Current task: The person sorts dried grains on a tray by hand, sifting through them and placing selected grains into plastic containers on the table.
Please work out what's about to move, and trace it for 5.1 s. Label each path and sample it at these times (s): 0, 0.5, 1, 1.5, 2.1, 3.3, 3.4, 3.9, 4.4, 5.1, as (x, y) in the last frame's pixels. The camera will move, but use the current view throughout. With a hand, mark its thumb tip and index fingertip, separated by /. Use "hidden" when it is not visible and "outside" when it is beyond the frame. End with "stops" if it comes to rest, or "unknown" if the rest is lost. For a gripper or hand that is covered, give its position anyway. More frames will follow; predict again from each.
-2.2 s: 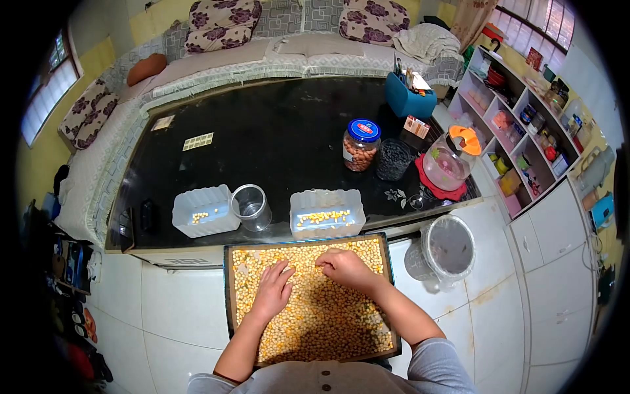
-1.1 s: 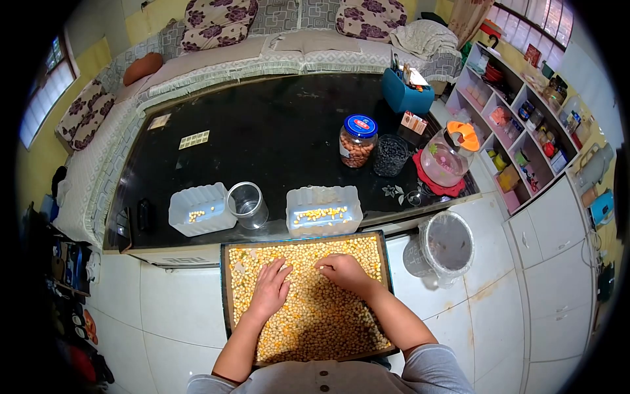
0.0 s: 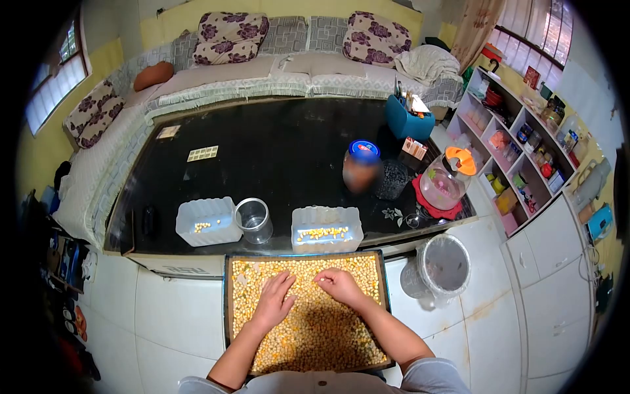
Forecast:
left hand: (295, 298)/(293, 277) (303, 305)/(305, 287) (300, 305)/(311, 296) (312, 308)/(314, 298) (315, 309)/(310, 307) (313, 303)/(309, 303) (309, 296)/(307, 301) (286, 282)/(304, 280) stops
right hand: (318, 282)/(316, 278) (309, 297)/(306, 294) (315, 285)/(311, 281) (320, 280)/(318, 276) (325, 278)/(321, 274) (319, 252)/(315, 248) (315, 265)/(311, 261) (307, 287)/(302, 282) (303, 296)/(300, 288) (305, 294)/(301, 288)

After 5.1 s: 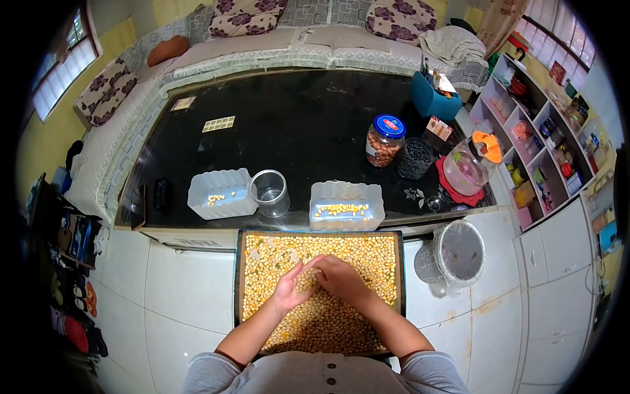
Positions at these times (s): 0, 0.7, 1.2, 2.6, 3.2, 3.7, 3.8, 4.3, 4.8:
handful of dried yellow grains: (306, 281) (306, 281) (309, 277) (312, 263) stops
left hand: (300, 260)/(320, 258) (299, 262)/(319, 263) (302, 258)/(324, 257) (304, 239)/(328, 241) stops
right hand: (319, 273)/(316, 267) (318, 272)/(317, 268) (346, 226)/(349, 224) (325, 257)/(323, 251) (330, 259)/(325, 250) (326, 257)/(325, 253) (328, 255)/(326, 251) (354, 204)/(354, 202) (330, 243)/(328, 239)

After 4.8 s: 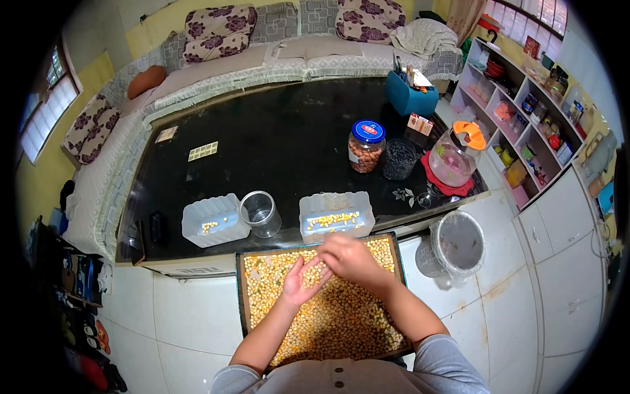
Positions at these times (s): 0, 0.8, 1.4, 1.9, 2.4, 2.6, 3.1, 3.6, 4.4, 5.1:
left hand: (300, 255)/(327, 253) (297, 255)/(323, 252) (298, 253)/(327, 250) (291, 253)/(326, 252) stops
right hand: (324, 255)/(322, 252) (322, 268)/(321, 263) (339, 212)/(336, 211) (321, 261)/(315, 259) (321, 278)/(314, 271) (322, 279)/(317, 270) (320, 279)/(312, 272) (320, 279)/(313, 272) (321, 281)/(315, 274) (322, 274)/(318, 271)

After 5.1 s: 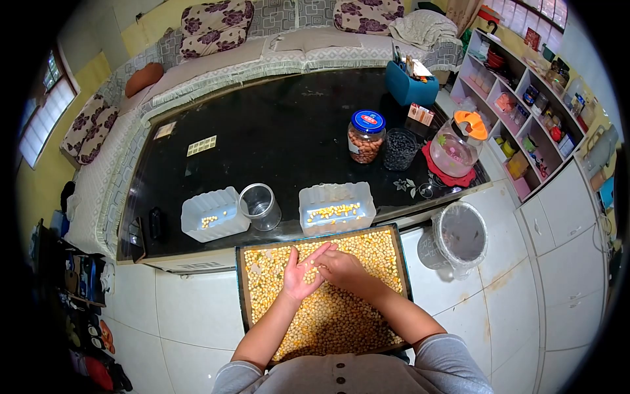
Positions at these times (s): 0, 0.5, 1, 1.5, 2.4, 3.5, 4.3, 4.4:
right hand: (323, 267)/(319, 264) (322, 273)/(318, 269) (321, 269)/(320, 266) (328, 227)/(328, 224) (322, 255)/(319, 252) (323, 262)/(317, 259) stops

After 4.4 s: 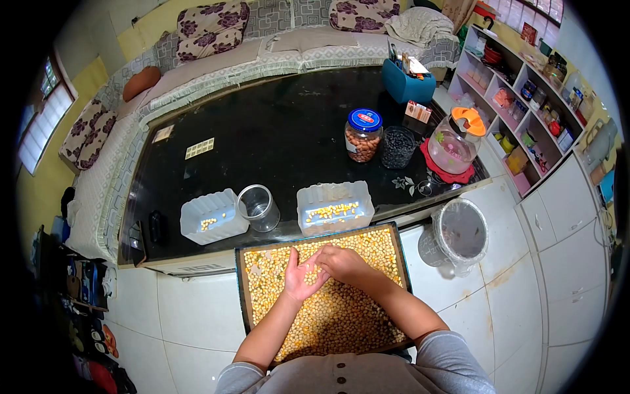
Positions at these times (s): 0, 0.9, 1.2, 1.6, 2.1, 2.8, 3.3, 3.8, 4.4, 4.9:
right hand: (322, 265)/(319, 263) (323, 262)/(320, 259) (322, 257)/(321, 254) (336, 206)/(336, 205) (339, 206)/(337, 206) (320, 276)/(313, 271) (318, 279)/(315, 273) (317, 277)/(317, 274) (318, 275)/(317, 274) (339, 202)/(340, 202)

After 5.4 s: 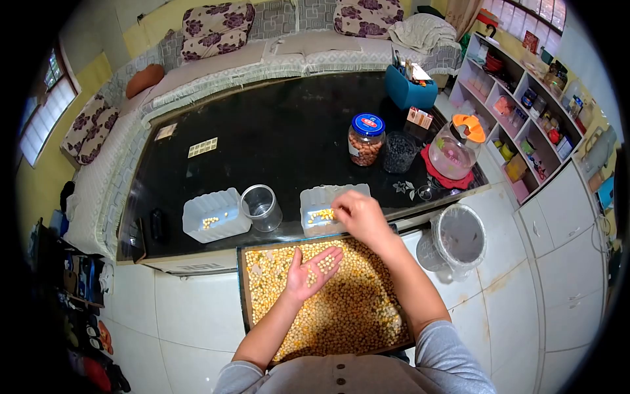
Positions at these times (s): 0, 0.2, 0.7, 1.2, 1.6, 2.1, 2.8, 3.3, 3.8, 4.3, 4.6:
handful of dried yellow grains: (319, 269) (315, 273) (311, 278) (313, 279) (317, 271) (316, 273) (317, 272) (312, 273) (309, 276) stops
right hand: (339, 209)/(336, 206) (319, 255)/(317, 252) (311, 271)/(311, 266) (318, 259)/(316, 256) (339, 207)/(336, 202) (324, 250)/(324, 249) (324, 247)/(320, 239) (323, 267)/(321, 264) (314, 279)/(313, 274) stops

